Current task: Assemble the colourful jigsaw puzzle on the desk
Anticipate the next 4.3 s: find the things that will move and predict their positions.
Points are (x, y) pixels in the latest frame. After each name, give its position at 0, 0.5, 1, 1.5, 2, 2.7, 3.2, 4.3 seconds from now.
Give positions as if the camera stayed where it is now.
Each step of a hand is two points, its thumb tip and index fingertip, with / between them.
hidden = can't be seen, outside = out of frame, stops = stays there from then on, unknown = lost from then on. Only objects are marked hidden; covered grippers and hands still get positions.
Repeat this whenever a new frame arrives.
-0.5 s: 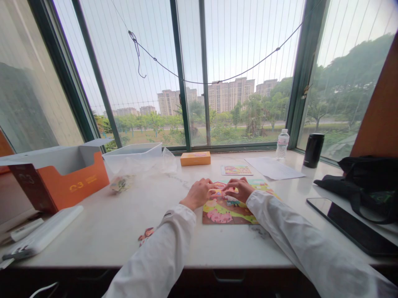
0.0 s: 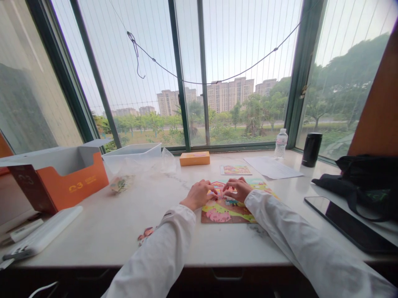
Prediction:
colourful jigsaw piece: (146, 236) (146, 236) (146, 236) (145, 245) (160, 225) (229, 194) stops
left hand: (217, 197)/(217, 195) (216, 191)/(215, 187) (173, 195)/(173, 192) (144, 248)/(151, 228) (161, 229)/(162, 207) (230, 197)/(232, 191) (230, 197)/(232, 196) (228, 198)/(231, 199)
right hand: (224, 194)/(224, 192) (225, 189)/(224, 185) (230, 188)/(231, 188) (170, 238)/(173, 230) (171, 230)/(171, 213) (236, 198)/(235, 193) (237, 197)/(235, 194) (236, 192)/(236, 191)

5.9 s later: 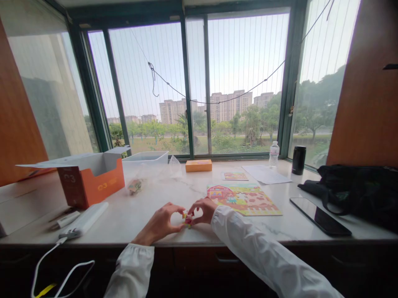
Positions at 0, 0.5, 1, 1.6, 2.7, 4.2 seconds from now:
colourful jigsaw piece: (188, 219) (234, 193) (241, 194) (241, 194) hidden hidden
left hand: (184, 225)/(187, 212) (230, 196)/(232, 189) (239, 198)/(241, 193) (239, 195)/(240, 199) (242, 198)/(240, 190) (217, 218)/(217, 215)
right hand: (190, 226)/(188, 215) (237, 196)/(235, 192) (245, 196)/(242, 193) (244, 197)/(243, 196) (251, 188)/(250, 184) (262, 208)/(262, 210)

